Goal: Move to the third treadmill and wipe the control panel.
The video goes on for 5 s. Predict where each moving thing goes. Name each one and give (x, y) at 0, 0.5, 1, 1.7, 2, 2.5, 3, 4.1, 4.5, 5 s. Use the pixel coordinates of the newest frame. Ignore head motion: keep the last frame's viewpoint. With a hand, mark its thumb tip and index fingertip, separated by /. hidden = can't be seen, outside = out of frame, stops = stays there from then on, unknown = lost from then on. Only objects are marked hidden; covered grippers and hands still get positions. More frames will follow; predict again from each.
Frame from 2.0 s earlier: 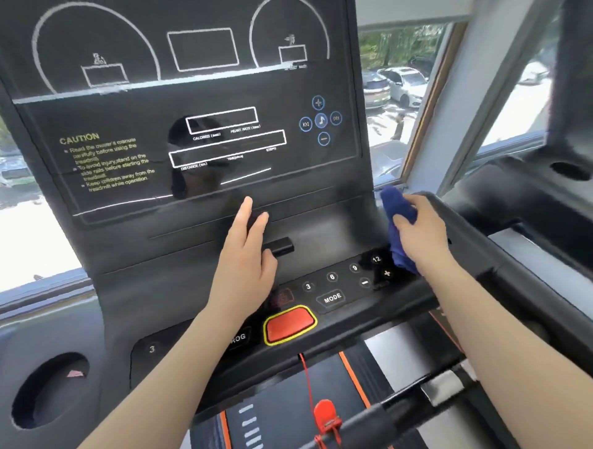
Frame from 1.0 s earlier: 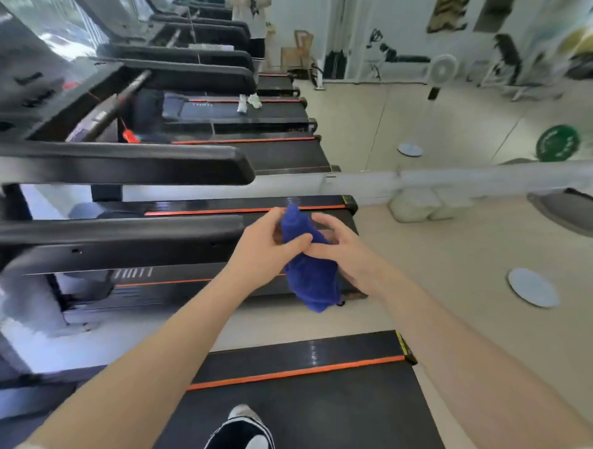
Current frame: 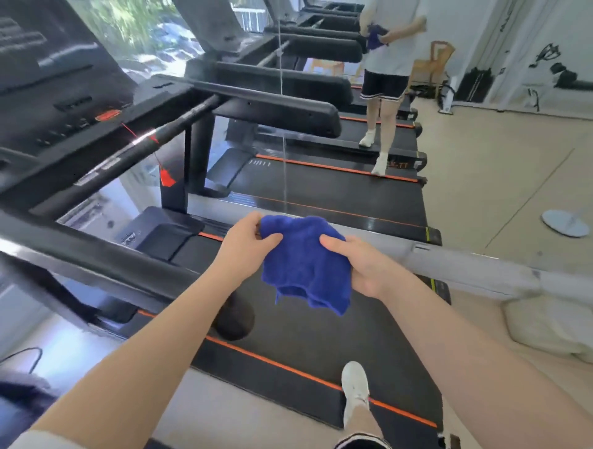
blue cleaning cloth: (306, 261) (256, 153) (162, 119) (59, 102) (43, 122) (30, 133) (42, 136) (73, 115) (68, 123) (29, 110)
left hand: (277, 233)/(275, 227) (225, 141)/(223, 148) (147, 109)/(146, 111) (27, 98)/(37, 99) outside outside (6, 150)/outside outside outside outside
right hand: (319, 237)/(307, 239) (260, 135)/(248, 141) (150, 106)/(150, 98) (60, 95)/(31, 82) (52, 132)/(26, 128) (34, 140)/(20, 149) (40, 143)/(24, 155) (73, 119)/(58, 132) (68, 127)/(51, 132) (33, 116)/(20, 123)

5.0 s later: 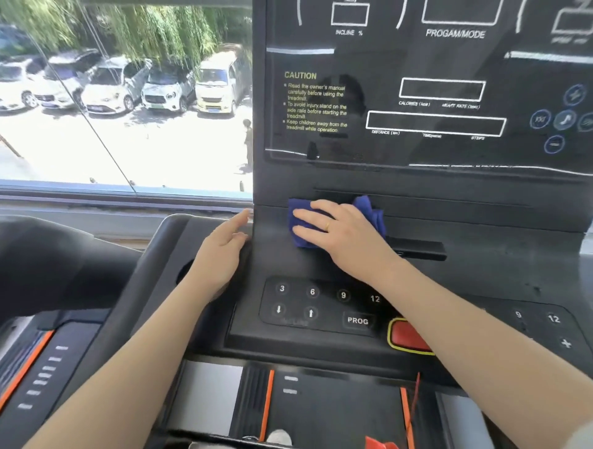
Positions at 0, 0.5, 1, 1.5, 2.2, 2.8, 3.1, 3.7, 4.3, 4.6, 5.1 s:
blue cleaning cloth: (334, 222) (334, 222) (311, 225) (362, 170) (414, 180) (353, 182) (336, 168) (358, 113) (361, 76) (327, 122) (322, 66)
left hand: (243, 234)/(254, 209) (251, 213)/(264, 179) (250, 209)/(266, 180) (265, 182)/(250, 150) (276, 187)/(263, 150) (269, 182)/(266, 150) (260, 178)/(260, 143) (261, 140)/(253, 109) (263, 127)/(252, 87) (264, 127)/(253, 87) (259, 53)/(255, 10)
right hand: (329, 233)/(304, 232) (323, 226)/(298, 226) (292, 234)/(276, 230) (369, 164)/(355, 150) (409, 195)/(382, 167) (348, 190)/(320, 175) (338, 178)/(307, 163) (360, 132)/(330, 98) (358, 94)/(329, 59) (324, 133)/(290, 108) (310, 86)/(276, 56)

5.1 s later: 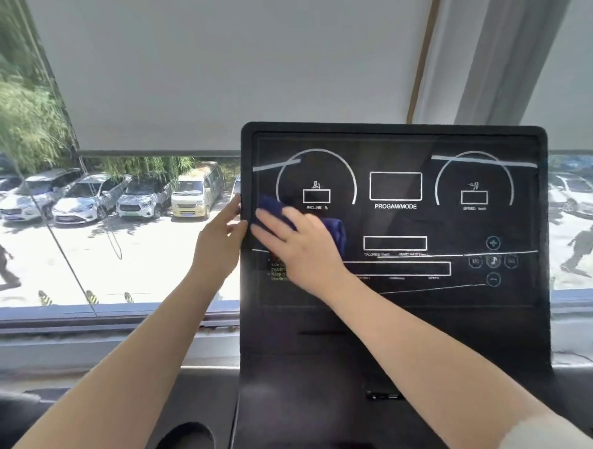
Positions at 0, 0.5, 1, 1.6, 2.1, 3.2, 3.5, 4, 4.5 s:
blue cleaning cloth: (298, 228) (281, 196) (342, 151) (357, 164) (354, 177) (370, 209) (368, 261) (367, 301) (379, 320)
left hand: (246, 221)/(242, 191) (247, 210)/(244, 177) (245, 209)/(240, 178) (246, 208)/(241, 178) (244, 206)/(240, 180) (318, 297)/(254, 244) (317, 315)/(255, 246) (303, 328)/(259, 250) (308, 341)/(271, 259)
right hand: (290, 243)/(260, 223) (273, 205)/(248, 185) (333, 164)/(321, 130) (349, 177)/(339, 144) (350, 191)/(334, 157) (360, 223)/(336, 200) (367, 270)/(337, 257) (364, 309)/(334, 303) (365, 331)/(341, 326)

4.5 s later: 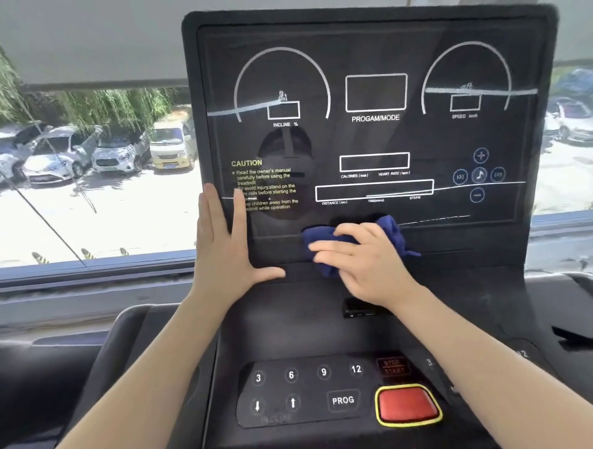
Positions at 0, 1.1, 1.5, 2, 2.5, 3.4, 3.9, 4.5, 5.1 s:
blue cleaning cloth: (357, 244) (350, 203) (350, 188) (376, 53) (403, 59) (489, 70) (521, 82) (454, 121) (446, 138)
left hand: (286, 271)/(238, 190) (303, 242)/(226, 180) (297, 234)/(236, 173) (327, 178)/(283, 114) (320, 193)/(281, 130) (394, 189)/(347, 121) (402, 218)/(362, 151) (377, 232)/(329, 159) (356, 258)/(310, 193)
right hand: (342, 257)/(319, 254) (343, 208)/(306, 195) (338, 190)/(301, 187) (359, 54)/(337, 23) (375, 72)/(371, 33) (472, 87)/(468, 54) (500, 90)/(494, 57) (432, 131)/(431, 88) (433, 149)/(418, 118)

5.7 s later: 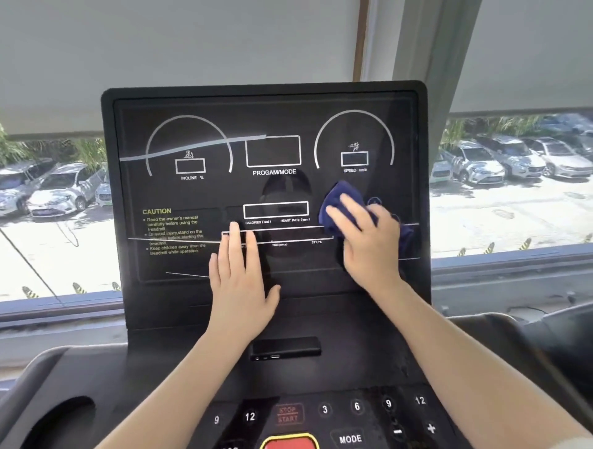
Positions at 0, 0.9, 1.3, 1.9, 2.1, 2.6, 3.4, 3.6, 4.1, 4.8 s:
blue cleaning cloth: (361, 220) (385, 276) (326, 284) (227, 291) (300, 283) (218, 298) (384, 315) (354, 349) (344, 368) (347, 344)
left hand: (275, 295)/(248, 237) (296, 317)/(269, 253) (233, 323)/(175, 271) (200, 318)/(127, 271) (204, 311)/(129, 270) (196, 322)/(136, 270) (277, 345)/(267, 286) (280, 354)/(274, 297) (277, 348)/(273, 298) (283, 352)/(275, 295)
right hand: (354, 228)/(334, 205) (380, 289)/(356, 272) (314, 298)/(285, 283) (217, 304)/(192, 294) (295, 295)/(269, 282) (208, 316)/(184, 292) (386, 334)/(360, 317) (354, 375)/(322, 352) (341, 392)/(318, 378) (364, 360)/(324, 348)

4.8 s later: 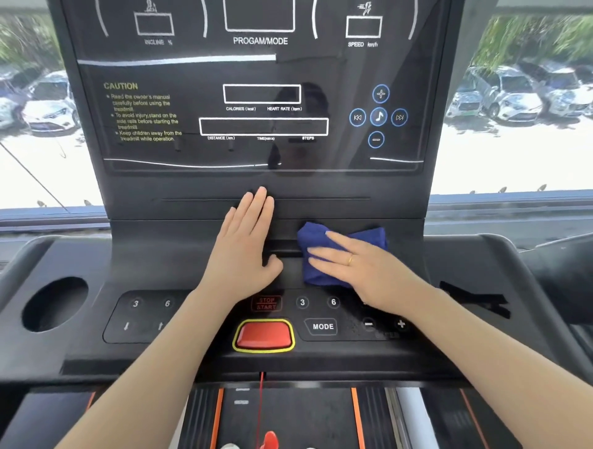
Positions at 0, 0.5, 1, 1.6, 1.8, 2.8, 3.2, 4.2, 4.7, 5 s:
blue cleaning cloth: (340, 254) (246, 243) (337, 246) (371, 271) (369, 276) (320, 320) (268, 299) (192, 304) (214, 335) (144, 340)
left hand: (273, 253)/(270, 199) (194, 253)/(184, 195) (251, 243)/(259, 195) (292, 261)/(269, 202) (292, 260)/(268, 201) (265, 251)/(260, 201) (174, 290)/(167, 245) (78, 308)/(100, 280) (78, 316)/(99, 281) (83, 315)/(105, 284)
right hand: (355, 270)/(316, 256) (236, 262)/(210, 263) (346, 254)/(312, 247) (374, 284)/(346, 278) (385, 284)/(348, 282) (317, 350)/(300, 321) (260, 320)/(253, 297) (166, 328)/(179, 297) (193, 359)/(201, 318) (123, 375)/(129, 334)

